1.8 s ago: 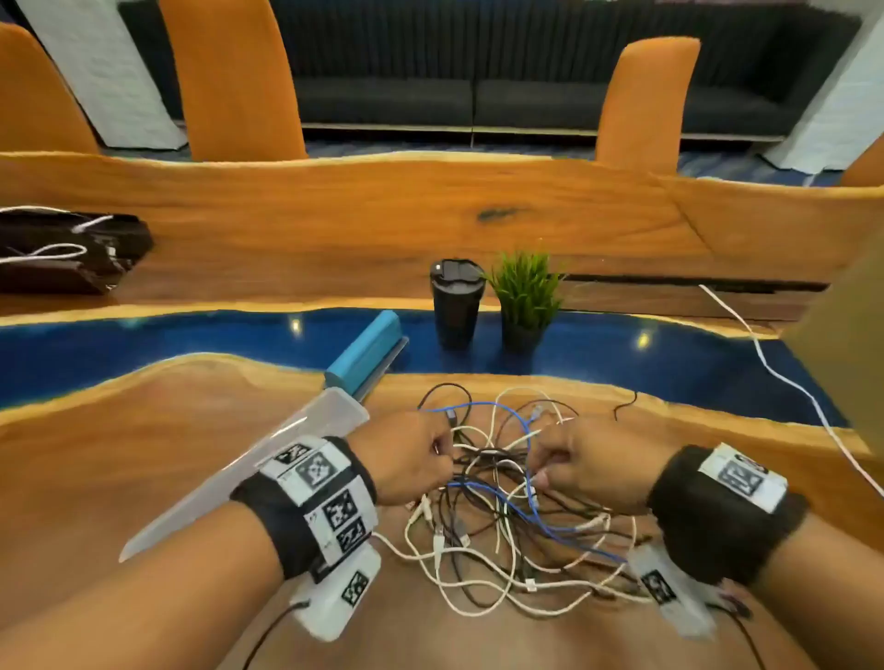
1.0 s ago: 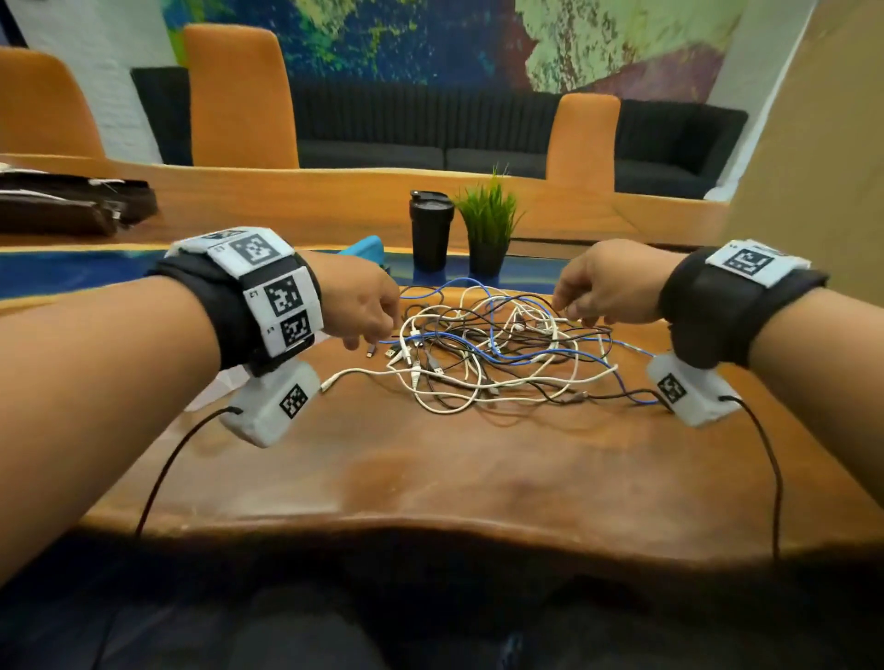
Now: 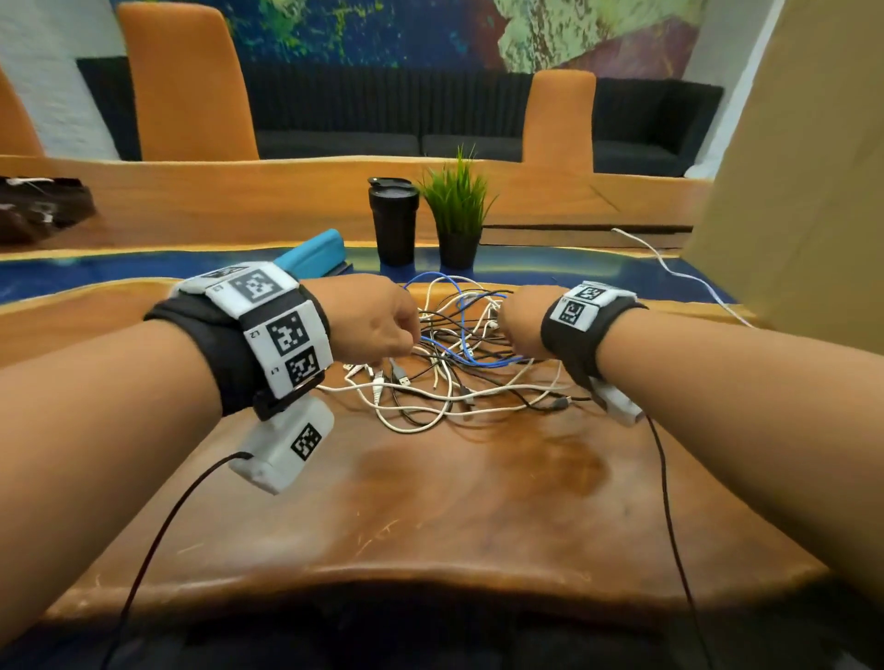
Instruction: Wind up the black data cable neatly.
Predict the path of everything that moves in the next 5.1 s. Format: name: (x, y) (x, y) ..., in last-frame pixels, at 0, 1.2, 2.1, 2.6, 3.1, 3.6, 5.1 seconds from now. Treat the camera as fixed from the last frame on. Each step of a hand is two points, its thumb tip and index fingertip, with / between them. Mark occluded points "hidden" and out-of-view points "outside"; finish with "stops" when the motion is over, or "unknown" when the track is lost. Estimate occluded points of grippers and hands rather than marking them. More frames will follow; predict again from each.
black data cable: hidden hidden (375, 167) (368, 137) (414, 144) (404, 181) (370, 129)

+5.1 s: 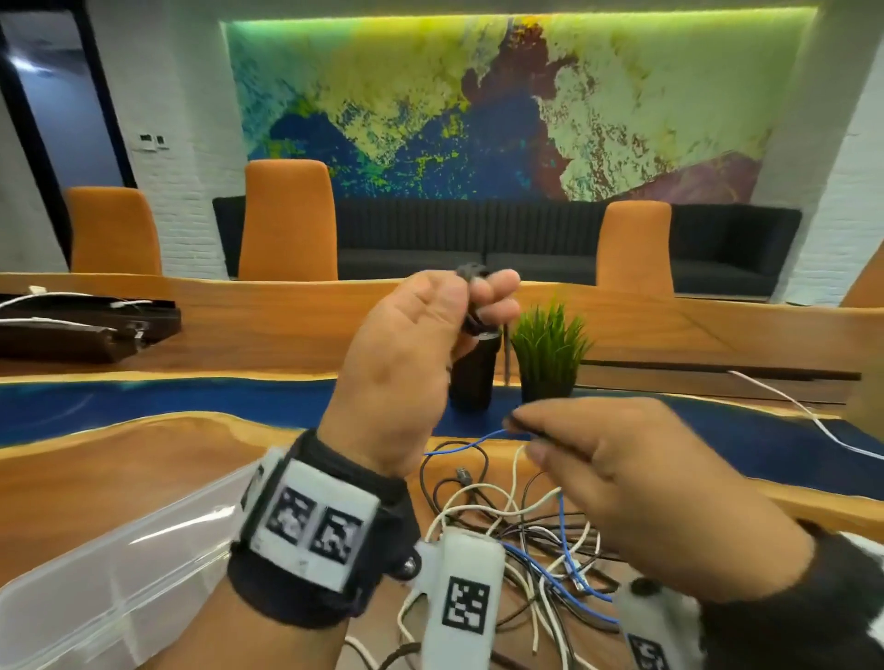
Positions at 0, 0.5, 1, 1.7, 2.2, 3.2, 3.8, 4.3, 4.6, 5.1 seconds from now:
black data cable: (477, 301) (576, 408) (589, 380) (480, 313) (574, 394) (400, 292) (570, 365) (563, 360) (561, 363) (564, 356)
left hand: (458, 283)/(496, 302) (564, 376)/(569, 411) (552, 346)/(572, 386) (445, 286)/(470, 299) (551, 358)/(566, 399) (373, 269)/(391, 287) (537, 345)/(559, 372) (534, 338)/(561, 360) (548, 350)/(567, 352) (533, 333)/(561, 358)
right hand: (521, 435)/(495, 427) (601, 359)/(570, 358) (579, 375)/(572, 365) (576, 390)/(546, 384) (611, 359)/(599, 362) (599, 411)/(581, 415) (648, 336)/(638, 331) (619, 352)/(596, 344) (621, 350)/(597, 344) (601, 354)/(554, 354)

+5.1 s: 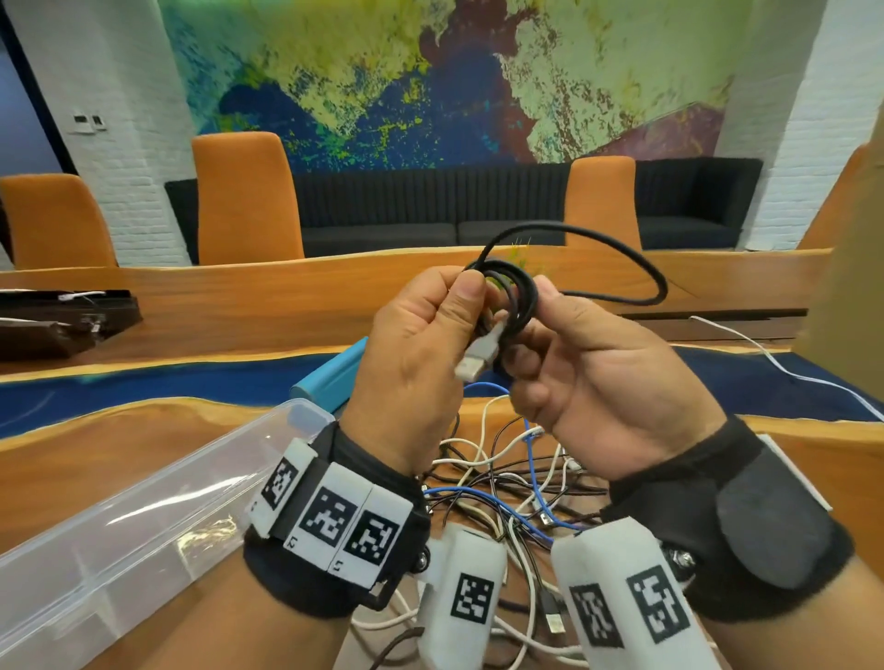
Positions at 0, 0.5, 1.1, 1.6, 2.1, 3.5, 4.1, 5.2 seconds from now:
black data cable: (506, 296) (437, 278) (479, 275) (505, 288) (518, 287) (484, 302) (519, 332) (495, 357)
left hand: (473, 274)/(503, 299) (402, 262)/(427, 290) (444, 270)/(468, 288) (477, 287)/(495, 285) (483, 280)/(508, 287) (473, 298)/(481, 320) (507, 319)/(512, 321) (482, 344)/(505, 324)
right hand: (538, 289)/(498, 295) (527, 344)/(509, 314) (557, 311)/(542, 307) (554, 290)/(535, 276) (503, 341)/(496, 320) (493, 334)/(485, 311) (553, 327)/(555, 338) (543, 320)/(538, 324)

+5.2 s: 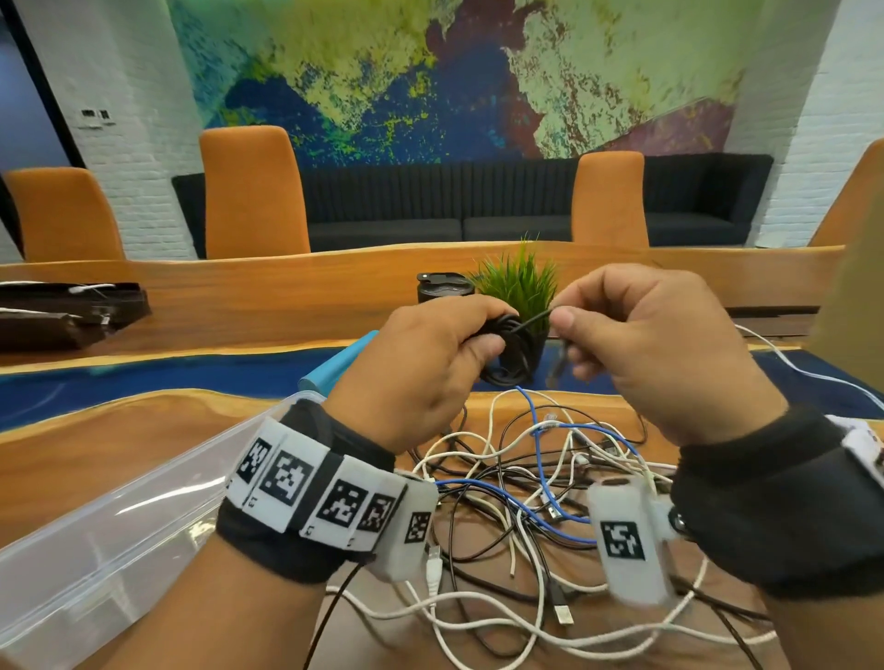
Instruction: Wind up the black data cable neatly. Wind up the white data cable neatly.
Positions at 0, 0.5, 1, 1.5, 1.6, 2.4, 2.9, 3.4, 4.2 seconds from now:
black data cable: (508, 348) (517, 346) (512, 315) (578, 311) (633, 290) (716, 468) stops
white data cable: hidden hidden hidden hidden hidden (621, 653) (621, 653) (472, 625) (416, 272)
left hand: (494, 335)/(517, 316) (496, 327)/(538, 307) (495, 291)/(516, 267) (544, 326)/(551, 287) (559, 338)/(559, 296) (501, 335)/(510, 321) (442, 297)/(464, 294) (417, 305)/(444, 305) (474, 293)/(496, 305)
right hand: (556, 312)/(551, 316) (547, 314)/(537, 302) (542, 276)/(522, 323) (597, 321)/(585, 306) (651, 295)/(658, 277) (665, 365)/(657, 368) (500, 447)/(500, 436) (426, 491)/(422, 482) (489, 260)/(472, 256)

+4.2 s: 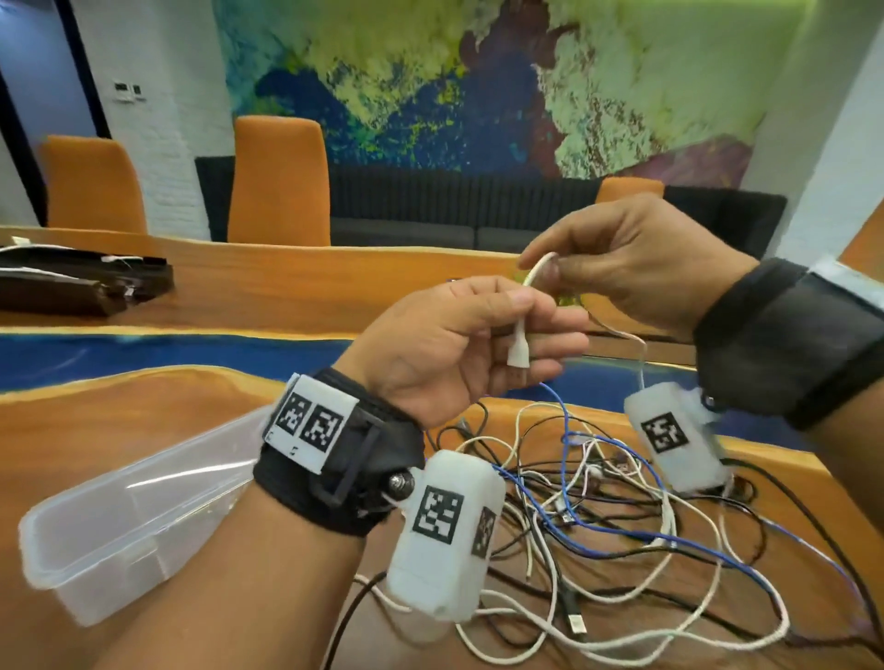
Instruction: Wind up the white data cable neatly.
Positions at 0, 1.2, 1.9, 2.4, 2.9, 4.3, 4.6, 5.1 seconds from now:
white data cable: (536, 279) (468, 196) (464, 163) (462, 144) (471, 189) (515, 227) (544, 252) (566, 288)
left hand: (530, 302)/(550, 315) (459, 224)/(484, 223) (463, 210)/(500, 229) (456, 197)/(487, 206) (472, 238)/(494, 266) (470, 236)/(502, 282) (485, 243)/(492, 294) (515, 286)/(525, 294)
right hand: (539, 273)/(524, 267) (512, 280)/(502, 292) (496, 319)/(514, 336) (507, 228)/(504, 255) (518, 201)/(524, 230) (487, 274)/(486, 273) (525, 275)/(507, 282) (546, 280)/(524, 278)

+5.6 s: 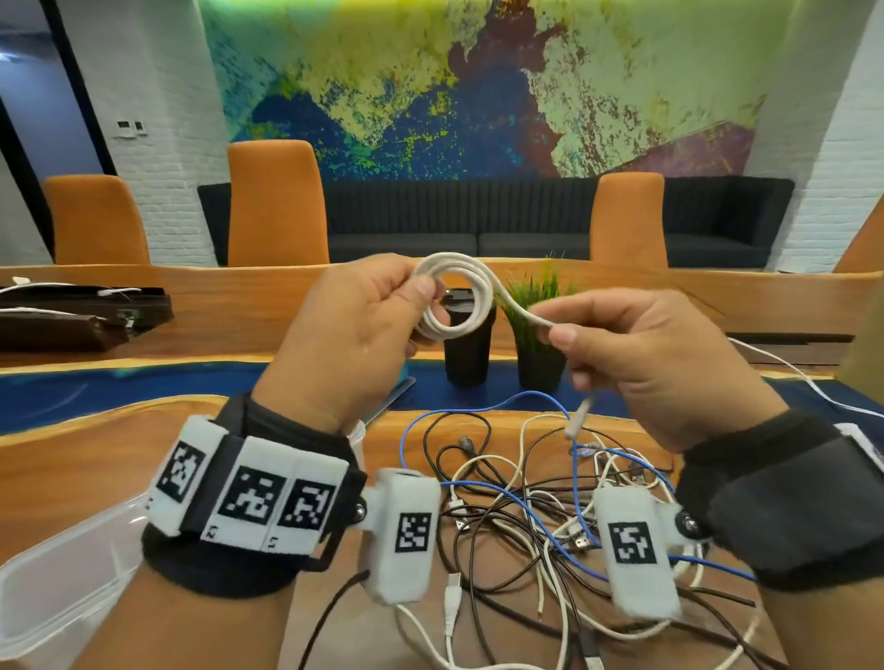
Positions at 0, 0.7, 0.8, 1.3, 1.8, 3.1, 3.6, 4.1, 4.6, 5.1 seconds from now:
white data cable: (454, 294) (526, 328) (532, 329) (542, 307) (453, 289) (555, 309) (566, 326) (463, 314) (496, 301) (515, 300)
left hand: (429, 278)/(455, 297) (499, 311)/(521, 323) (501, 314)/(528, 324) (504, 296)/(518, 305) (430, 280)/(431, 308) (517, 292)/(532, 319) (557, 336)/(528, 368) (454, 303)/(457, 329) (480, 307)/(499, 309) (495, 310)/(505, 312)
right hand: (550, 334)/(531, 317) (604, 291)/(584, 276) (600, 292)/(581, 275) (536, 339)/(522, 349) (700, 252)/(677, 253) (568, 337)/(538, 340) (542, 341)/(517, 356) (629, 312)/(608, 329) (573, 329)/(559, 339) (572, 311)/(559, 292)

